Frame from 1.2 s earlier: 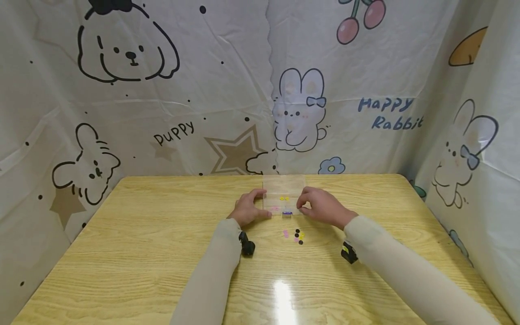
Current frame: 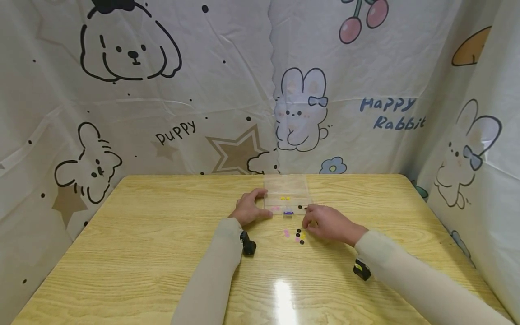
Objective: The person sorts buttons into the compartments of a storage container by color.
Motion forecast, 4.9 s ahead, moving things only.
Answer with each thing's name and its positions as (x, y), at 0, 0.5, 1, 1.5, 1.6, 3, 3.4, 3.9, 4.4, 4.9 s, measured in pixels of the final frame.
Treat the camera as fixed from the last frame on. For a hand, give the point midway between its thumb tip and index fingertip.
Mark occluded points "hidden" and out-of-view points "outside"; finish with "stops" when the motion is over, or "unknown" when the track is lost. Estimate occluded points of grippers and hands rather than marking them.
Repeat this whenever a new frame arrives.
yellow button: (304, 235) (304, 235) (304, 234) (304, 234) (304, 234) (298, 202) (298, 197) (292, 195) stops
right hand: (304, 227) (303, 231) (303, 231) (305, 232) (305, 233) (297, 203) (297, 197) (292, 194) stops

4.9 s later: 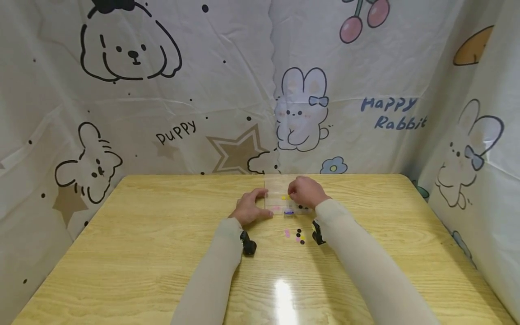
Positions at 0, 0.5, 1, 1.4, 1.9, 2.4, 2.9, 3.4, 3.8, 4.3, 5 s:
right hand: (289, 194) (288, 194) (295, 197) (299, 202) (296, 217) (296, 232) (286, 233) stops

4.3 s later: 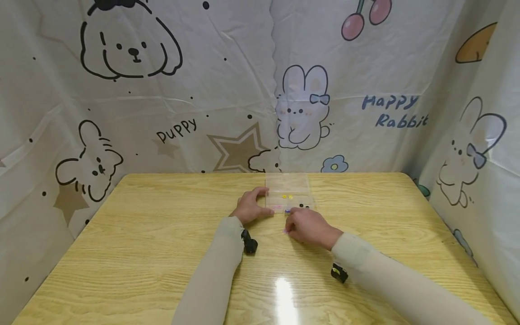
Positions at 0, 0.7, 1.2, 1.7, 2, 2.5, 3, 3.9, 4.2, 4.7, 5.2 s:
pink button: (288, 233) (289, 233) (293, 226) (294, 216) (297, 207) (294, 200) (286, 199) (285, 201) (284, 202) stops
right hand: (286, 231) (289, 231) (292, 227) (293, 217) (295, 206) (292, 198) (285, 199) (285, 200) stops

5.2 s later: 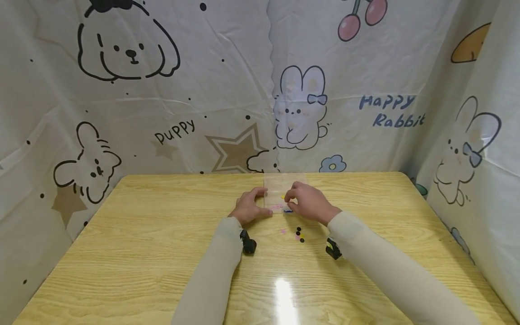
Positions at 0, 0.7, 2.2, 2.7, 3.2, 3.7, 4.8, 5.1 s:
black button: (299, 228) (299, 228) (299, 228) (299, 229) (299, 228) (300, 228) (300, 212) (298, 208)
right hand: (285, 202) (292, 214) (296, 226) (296, 227) (297, 227) (299, 228) (298, 211) (297, 207)

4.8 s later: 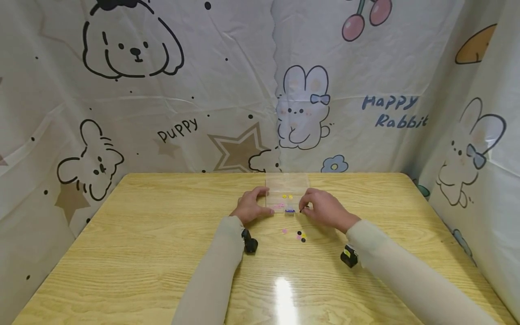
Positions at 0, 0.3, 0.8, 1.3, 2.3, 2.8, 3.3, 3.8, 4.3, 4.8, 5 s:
black button: (301, 211) (300, 207) (301, 200) (300, 198) (303, 200) (303, 206) (303, 206) (303, 206) hidden hidden hidden
right hand: (300, 210) (299, 206) (301, 199) (300, 196) (302, 199) (304, 198) (308, 199) (307, 206) (299, 218) (287, 227) (283, 228)

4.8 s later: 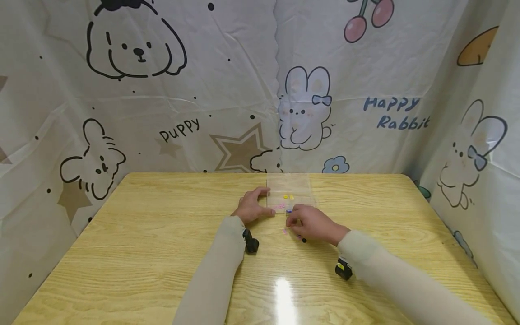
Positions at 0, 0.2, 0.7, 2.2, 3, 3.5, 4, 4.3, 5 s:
pink button: (286, 232) (286, 232) (286, 232) (286, 231) (287, 210) (288, 199) stops
right hand: (288, 227) (284, 228) (283, 229) (286, 229) (286, 208) (287, 197) stops

